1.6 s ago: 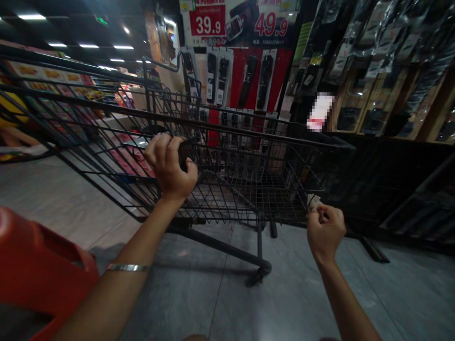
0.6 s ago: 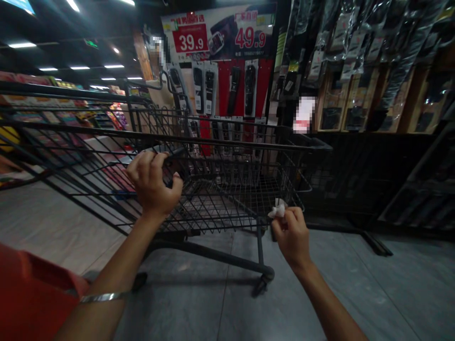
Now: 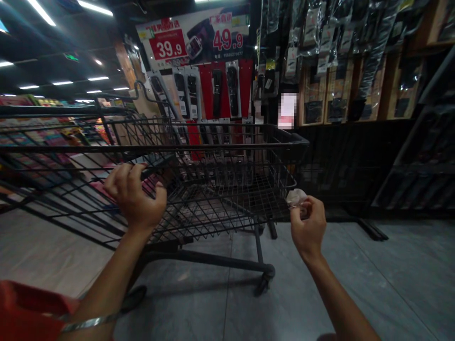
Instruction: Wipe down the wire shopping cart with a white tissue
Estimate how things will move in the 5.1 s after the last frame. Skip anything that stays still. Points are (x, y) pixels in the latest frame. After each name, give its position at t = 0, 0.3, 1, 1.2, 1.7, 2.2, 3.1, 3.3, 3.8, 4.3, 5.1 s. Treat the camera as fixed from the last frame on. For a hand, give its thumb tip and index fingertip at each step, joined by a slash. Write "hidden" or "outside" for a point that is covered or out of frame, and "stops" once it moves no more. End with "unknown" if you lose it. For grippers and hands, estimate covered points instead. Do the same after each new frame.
white tissue: (296, 197) (287, 199) (272, 214) (253, 222) (262, 221) (278, 217) (234, 229) (255, 228) (291, 206) (234, 215) (263, 212)
black wire shopping cart: (181, 188) (187, 188) (197, 186) stops
left hand: (161, 187)/(148, 164) (162, 187)/(147, 162) (200, 224)/(198, 204) (212, 230)/(212, 216) (212, 232)/(214, 219) (216, 233)/(216, 219) (210, 235)/(214, 218) (210, 236)/(214, 218) stops
right hand: (298, 208)/(298, 201) (293, 210)/(285, 203) (269, 223)/(263, 221) (253, 231)/(246, 229) (271, 230)/(261, 227) (282, 224)/(278, 223) (239, 231)/(236, 233) (262, 227)/(257, 228) (290, 215)/(289, 210) (236, 223)/(230, 221) (268, 215)/(262, 218)

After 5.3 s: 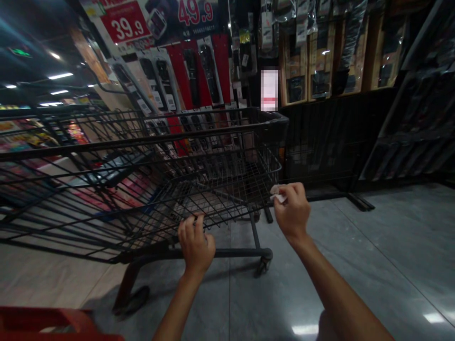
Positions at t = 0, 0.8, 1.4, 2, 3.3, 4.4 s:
white tissue: (277, 194) (278, 197) (275, 209) (290, 204) (270, 211) (236, 218)
left hand: (204, 230)/(203, 215) (208, 229)/(204, 215) (206, 231)/(204, 215) (206, 232)/(204, 215) (207, 234)/(207, 215) (228, 251)/(233, 221)
right hand: (279, 196)/(275, 196) (276, 204)/(276, 198) (275, 211)/(275, 210) (288, 210)/(287, 214) (272, 212)/(269, 212) (241, 228)/(233, 225)

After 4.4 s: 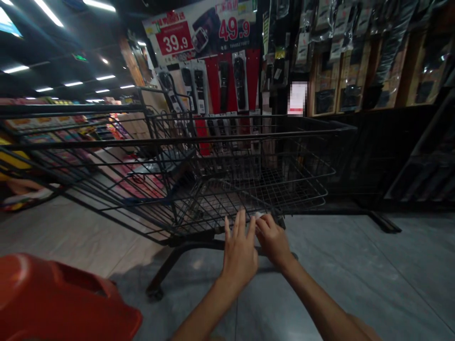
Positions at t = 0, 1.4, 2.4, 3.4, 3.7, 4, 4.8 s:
white tissue: (257, 217) (272, 215) (300, 210) (271, 204) (288, 200) (235, 215) (282, 200)
left hand: (248, 245)/(256, 219) (229, 245)/(232, 223) (231, 247)/(232, 223) (232, 247)/(232, 224) (234, 248)/(233, 224) (236, 247)/(233, 224) (229, 250)/(232, 227)
right hand: (262, 226)/(254, 223) (278, 220)/(273, 219) (301, 215)/(297, 209) (277, 210)/(274, 208) (288, 207)/(287, 204) (234, 222)/(232, 222) (288, 206)/(285, 204)

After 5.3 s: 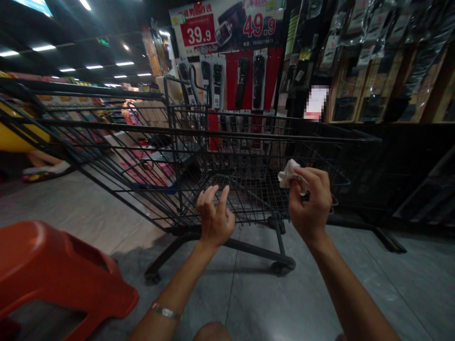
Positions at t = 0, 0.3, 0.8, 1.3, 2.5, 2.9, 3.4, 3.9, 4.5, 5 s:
white tissue: (291, 175) (278, 184) (262, 179) (260, 184) (259, 191) (258, 193) (239, 176) (250, 188) (255, 170) (234, 163)
right hand: (294, 185)/(289, 174) (280, 195)/(270, 189) (268, 193)/(255, 186) (261, 197)/(252, 194) (257, 200)/(253, 201) (255, 201)/(251, 204) (237, 182)/(236, 187) (250, 197)/(246, 200) (261, 180)/(254, 169) (237, 169)/(232, 171)

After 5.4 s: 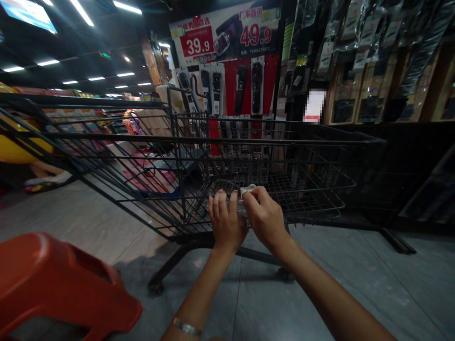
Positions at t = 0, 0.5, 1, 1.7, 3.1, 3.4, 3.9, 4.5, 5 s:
white tissue: (247, 192) (260, 209) (270, 155) (277, 200) (304, 202) (312, 147) (291, 138) (389, 152) (287, 166)
left hand: (238, 211)/(236, 192) (235, 214)/(236, 192) (235, 213)/(236, 192) (234, 213)/(236, 192) (234, 212)/(235, 192) (234, 211)/(235, 193) (232, 212)/(234, 193) (234, 210)/(235, 192) (233, 224)/(241, 204)
right hand: (247, 199)/(243, 198) (262, 217)/(256, 220) (277, 162)/(269, 162) (280, 207)/(275, 208) (311, 207)/(307, 209) (315, 163)/(315, 142) (299, 147)/(293, 145) (374, 160)/(384, 159) (291, 178)/(286, 170)

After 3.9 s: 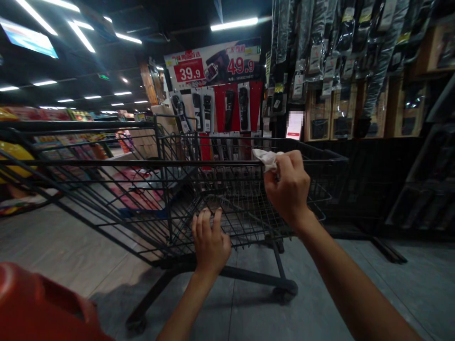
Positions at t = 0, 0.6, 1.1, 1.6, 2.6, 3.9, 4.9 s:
white tissue: (267, 159) (352, 169) (267, 184) (272, 170) (272, 182) (247, 197) (208, 186)
black wire shopping cart: (200, 205) (202, 205) (198, 207) (193, 206) (191, 207) (182, 205) (182, 203)
left hand: (219, 230)/(220, 211) (220, 229)/(220, 210) (218, 244)/(226, 222) (217, 211)/(221, 186) (234, 200)/(232, 181) (198, 209)/(201, 182) (190, 201)/(189, 175)
right hand: (274, 167)/(268, 166) (342, 177)/(349, 176) (271, 195)/(266, 188) (274, 187)/(270, 183) (280, 186)/(272, 190) (254, 202)/(252, 194) (212, 193)/(206, 198)

